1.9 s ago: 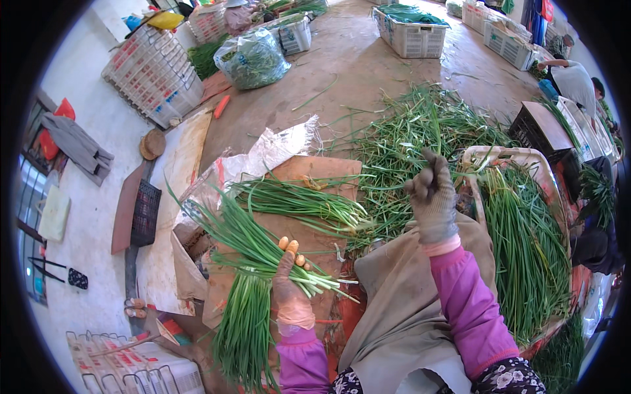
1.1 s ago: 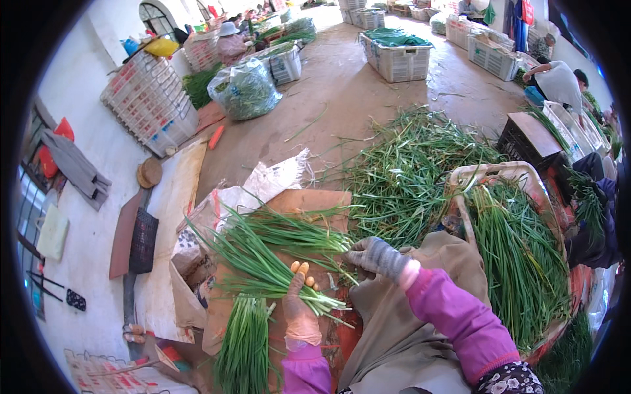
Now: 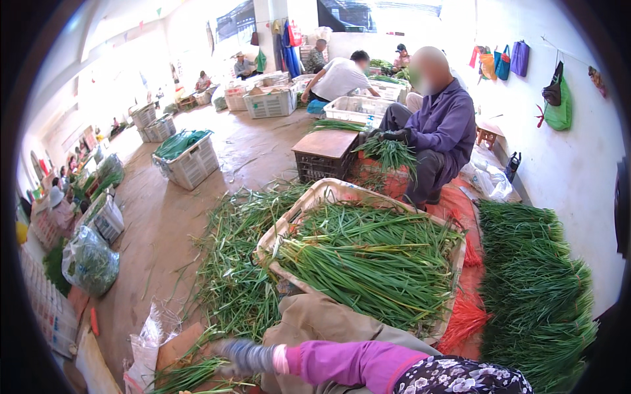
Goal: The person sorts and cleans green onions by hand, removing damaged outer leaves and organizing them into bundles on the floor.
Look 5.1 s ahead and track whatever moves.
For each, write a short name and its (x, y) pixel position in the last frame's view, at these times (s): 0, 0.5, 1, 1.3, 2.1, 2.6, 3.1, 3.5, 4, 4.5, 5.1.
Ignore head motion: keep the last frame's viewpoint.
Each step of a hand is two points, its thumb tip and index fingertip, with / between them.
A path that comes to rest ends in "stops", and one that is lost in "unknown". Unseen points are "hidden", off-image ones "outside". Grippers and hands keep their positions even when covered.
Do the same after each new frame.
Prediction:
left hand: (202, 371)/(189, 365) outside/(166, 391) outside outside outside outside outside outside/(196, 392) outside outside/(194, 392) outside/(192, 393)
right hand: (220, 370)/(212, 350) outside/(221, 392) (235, 380)/(244, 372) (232, 371)/(241, 366) outside/(223, 391) (235, 365)/(244, 359) (225, 367)/(232, 371) outside (226, 341)/(232, 333) (220, 377)/(223, 379) (226, 382)/(225, 384)

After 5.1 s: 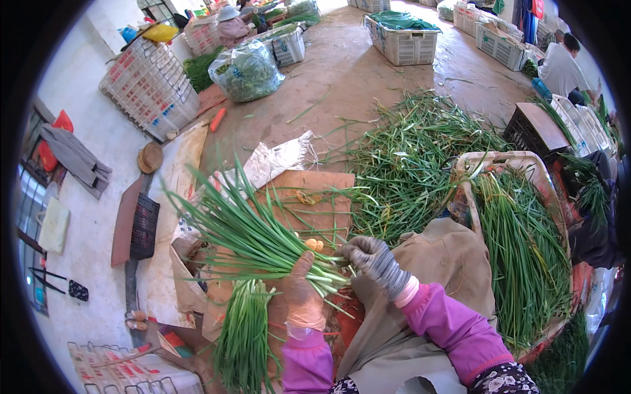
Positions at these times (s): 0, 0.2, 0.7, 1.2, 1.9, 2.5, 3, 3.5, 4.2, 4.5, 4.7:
bunch of green onions: (264, 241) (231, 236) (215, 211) (318, 194) (396, 222) (407, 186) (432, 181) (436, 190) (380, 151) (368, 214) (372, 210)
left hand: (313, 253)/(301, 236) (273, 241)/(258, 219) (246, 227)/(237, 200) (348, 210)/(338, 185) (425, 243)/(414, 218) (433, 197)/(422, 176) (449, 213)/(446, 206) (402, 223)/(391, 190) (433, 207)/(420, 180) (372, 199)/(369, 182) (382, 202)/(375, 172)
right hand: (347, 251)/(340, 251) (356, 226)/(358, 222) (308, 238)/(302, 231) (399, 213)/(384, 212) (467, 244)/(459, 247) (495, 212)/(477, 201) (470, 214)/(454, 202) (421, 212)/(402, 203) (413, 207)/(409, 178) (444, 222)/(442, 164) (505, 194)/(482, 179)

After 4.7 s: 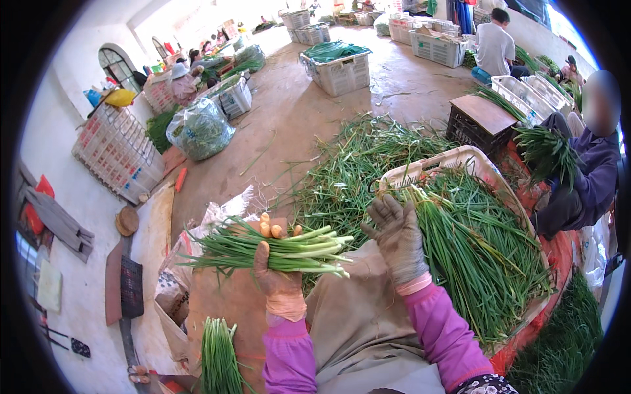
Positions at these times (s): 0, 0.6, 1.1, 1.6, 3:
bunch of green onions: (264, 251) (265, 250) (228, 260) (160, 319) hidden
left hand: (267, 244)/(265, 220) (299, 248)/(289, 222) (269, 258)/(260, 236) (195, 300)/(176, 286) (229, 316)/(219, 302)
right hand: (410, 205)/(385, 197) (354, 254)/(352, 226) (351, 239)/(349, 231) (257, 319)/(214, 273) (370, 248)/(374, 211)

